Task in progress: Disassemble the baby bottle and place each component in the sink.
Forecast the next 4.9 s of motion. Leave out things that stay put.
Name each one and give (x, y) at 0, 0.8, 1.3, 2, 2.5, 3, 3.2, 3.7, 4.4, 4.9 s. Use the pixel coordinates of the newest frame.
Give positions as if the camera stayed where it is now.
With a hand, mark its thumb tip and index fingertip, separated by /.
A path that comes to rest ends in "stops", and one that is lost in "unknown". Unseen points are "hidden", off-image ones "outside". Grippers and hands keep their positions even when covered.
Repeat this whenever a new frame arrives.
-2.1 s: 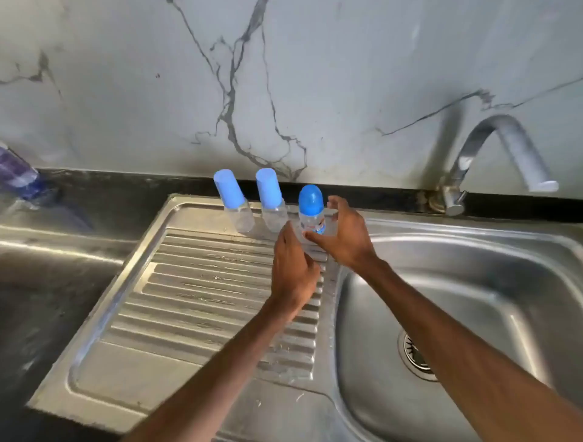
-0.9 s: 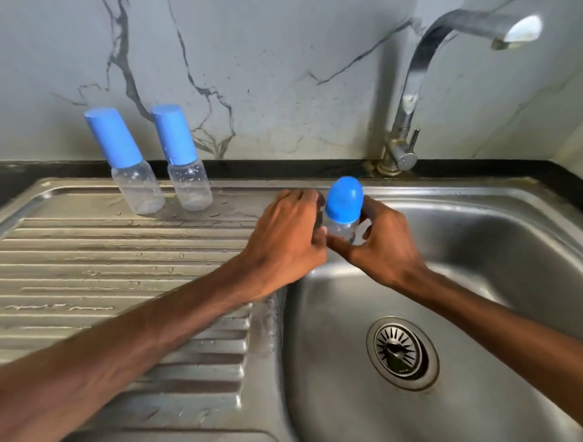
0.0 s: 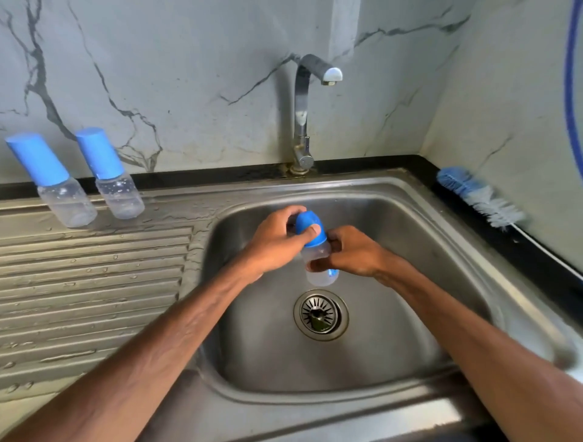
small clear printed baby bottle: (320, 265) (315, 259) (305, 258) (302, 252) (292, 234) (299, 238) (288, 241) (281, 235) (272, 229) (285, 238)
dark blue domed bottle cap: (309, 226) (305, 220) (296, 214) (290, 205) (320, 220) (327, 224) (335, 218) (334, 215) (286, 269) (290, 273)
blue screw ring: hidden hidden hidden hidden hidden hidden (309, 223) (294, 223) (281, 214) (299, 225)
clear silicone nipple: hidden hidden hidden hidden hidden hidden hidden (307, 211) (290, 199) (311, 212)
left hand: (318, 228)/(310, 213) (320, 224)/(308, 208) (321, 216)/(304, 215) (322, 208)/(296, 211) (305, 254)/(304, 217) (326, 248)/(295, 240) (319, 236)/(309, 240) (309, 242)/(294, 226) (290, 237)/(274, 215) (304, 252)/(289, 219)
right hand: (305, 267)/(320, 257) (297, 259)/(310, 246) (288, 256)/(308, 251) (283, 249)/(299, 235) (321, 210)/(316, 210) (317, 234)/(310, 221) (331, 230)/(319, 206) (334, 206)/(321, 209) (290, 277)/(290, 253) (308, 227)/(304, 214)

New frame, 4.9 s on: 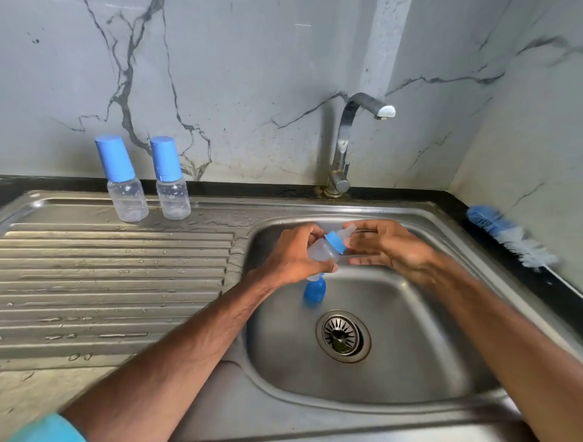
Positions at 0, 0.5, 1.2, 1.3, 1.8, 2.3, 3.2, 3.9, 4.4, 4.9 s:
small clear printed baby bottle: (320, 253) (346, 240) (339, 247) (345, 241) (342, 242) (338, 243) (316, 261) (297, 302) (296, 300) (287, 305)
blue screw ring: (334, 242) (371, 243) (360, 242) (366, 240) (366, 241) (363, 241) (357, 258) (346, 274) stops
clear silicone nipple: (347, 231) (359, 236) (378, 244) (382, 244) (382, 243) (379, 244) hidden hidden hidden hidden
left hand: (338, 268)/(324, 236) (352, 256)/(344, 230) (343, 228)/(331, 229) (343, 250)/(333, 219) (346, 245)/(329, 223) (339, 225)/(336, 244) (335, 245)/(296, 244) (304, 310)/(286, 274) (298, 305)/(290, 271) (294, 308)/(291, 273)
right hand: (346, 244)/(341, 232) (371, 241)/(361, 238) (354, 249)/(354, 233) (357, 246)/(357, 232) (360, 246)/(358, 229) (360, 247)/(355, 229) (350, 257)/(350, 251) (340, 275)/(340, 265) (341, 279)/(343, 264) (342, 279)/(342, 266)

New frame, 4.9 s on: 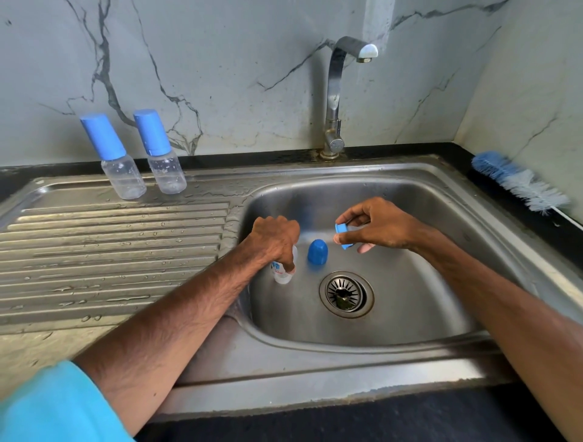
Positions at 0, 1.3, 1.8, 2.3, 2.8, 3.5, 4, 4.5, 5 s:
small clear printed baby bottle: (283, 266) (289, 248) stops
blue screw ring: (343, 235) (348, 200) (348, 199) (344, 208) (342, 197) stops
clear silicone nipple: hidden (364, 198) hidden hidden hidden (345, 197) stops
left hand: (294, 270)/(290, 238) (361, 209)/(351, 183) (356, 198)/(356, 210) (352, 205)/(361, 213) (355, 201)/(352, 196) (360, 202)/(354, 188) (361, 197)/(351, 189) (361, 195)/(353, 186) (360, 202)/(352, 194)
right hand: (337, 238)/(338, 226) (371, 204)/(366, 195) (362, 203)/(359, 194) (356, 207)/(356, 202) (359, 206)/(352, 201) (351, 197)/(341, 199) (350, 189)/(337, 195) (350, 186)/(331, 194) (348, 191)/(333, 197)

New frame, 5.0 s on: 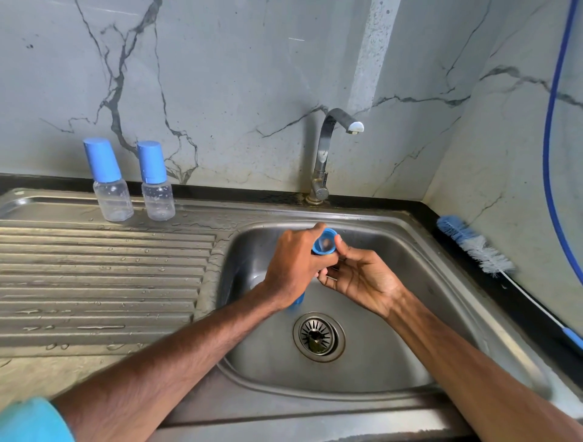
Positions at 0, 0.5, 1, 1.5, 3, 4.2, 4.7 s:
blue screw ring: (325, 242) (319, 241) (323, 244) (333, 253) (325, 255) (320, 263) (338, 268)
clear silicone nipple: (326, 242) (319, 242) (323, 244) (335, 244) (323, 292) (333, 315) (352, 282)
left hand: (341, 251)/(334, 242) (329, 251)/(323, 242) (333, 253)/(325, 246) (345, 258)/(340, 249) (340, 270)/(333, 247) (330, 278)/(321, 251) (349, 283)/(342, 260)
right hand: (330, 240)/(316, 243) (325, 243)/(317, 248) (325, 242)/(314, 248) (332, 236)/(318, 248) (350, 237)/(343, 249) (318, 309)/(328, 306) (348, 292)/(337, 279)

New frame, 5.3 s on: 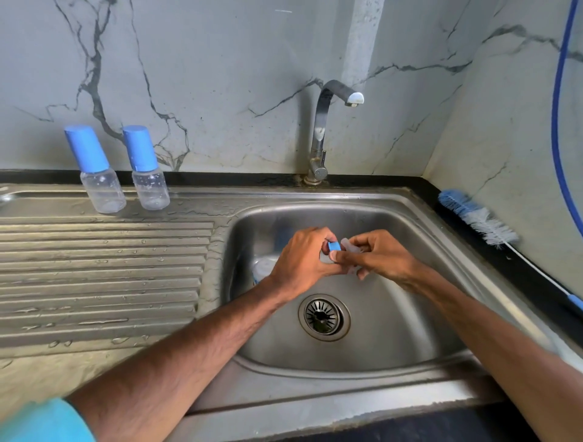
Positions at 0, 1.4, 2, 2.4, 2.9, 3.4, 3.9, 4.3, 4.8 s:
blue screw ring: (333, 248) (367, 292) stops
clear silicone nipple: (350, 247) (371, 269) (379, 321) (374, 318) (378, 323) stops
taller clear baby bottle: (151, 189) (151, 189) (151, 189) (151, 189) (151, 189) (151, 189) (166, 182) (178, 177) (314, 228)
light blue flat-topped bottle cap: (139, 148) (139, 148) (139, 148) (139, 148) (139, 148) (139, 148) (139, 148) (179, 150) (340, 211)
left hand: (357, 270)/(336, 244) (322, 266)/(329, 261) (317, 267)/(324, 261) (316, 266)/(323, 265) (315, 266)/(323, 265) (284, 204)/(291, 195) (171, 175)/(127, 119) (177, 167)/(167, 138) (339, 234)/(323, 187)
right hand: (334, 254)/(339, 260) (365, 274)/(377, 277) (383, 321)/(381, 313) (376, 318)/(373, 310) (375, 323)/(373, 308) (292, 231)/(286, 232) (252, 240)/(239, 235) (271, 233)/(260, 229) (338, 202)/(332, 206)

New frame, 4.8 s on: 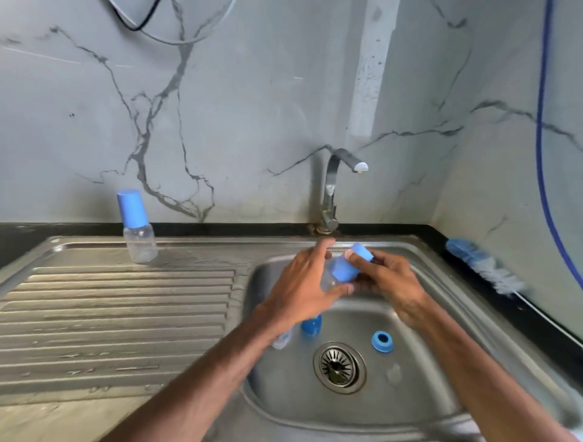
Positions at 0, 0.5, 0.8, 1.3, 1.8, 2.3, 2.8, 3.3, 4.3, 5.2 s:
taller clear baby bottle: (328, 278) (334, 314) (329, 306) (323, 312) (319, 314) (304, 299) (308, 302) (343, 317) (336, 307) (315, 335)
light blue flat-topped bottle cap: (352, 262) (367, 281) (378, 265) (367, 286) (362, 293) (340, 310) (335, 319) hidden hidden hidden
light blue collar with clear nipple: hidden hidden (352, 278) (342, 285) (333, 283) (311, 269) (313, 272) (337, 279) (321, 270) (295, 253)
left hand: (351, 285)/(335, 241) (354, 294)/(340, 307) (348, 273)/(358, 300) (350, 298)/(346, 280) (344, 292)/(334, 277) (323, 276)/(309, 265) (323, 278)/(313, 266) (336, 275)/(346, 277) (341, 273)/(331, 273) (301, 248)/(302, 257)
right hand: (349, 255)/(344, 258) (368, 276)/(358, 275) (385, 259)/(364, 260) (358, 285)/(364, 275) (354, 287)/(356, 282) (339, 316)/(342, 299) (334, 315)/(343, 291) (344, 304)/(331, 298) (320, 308)/(328, 285) (305, 351)/(314, 325)

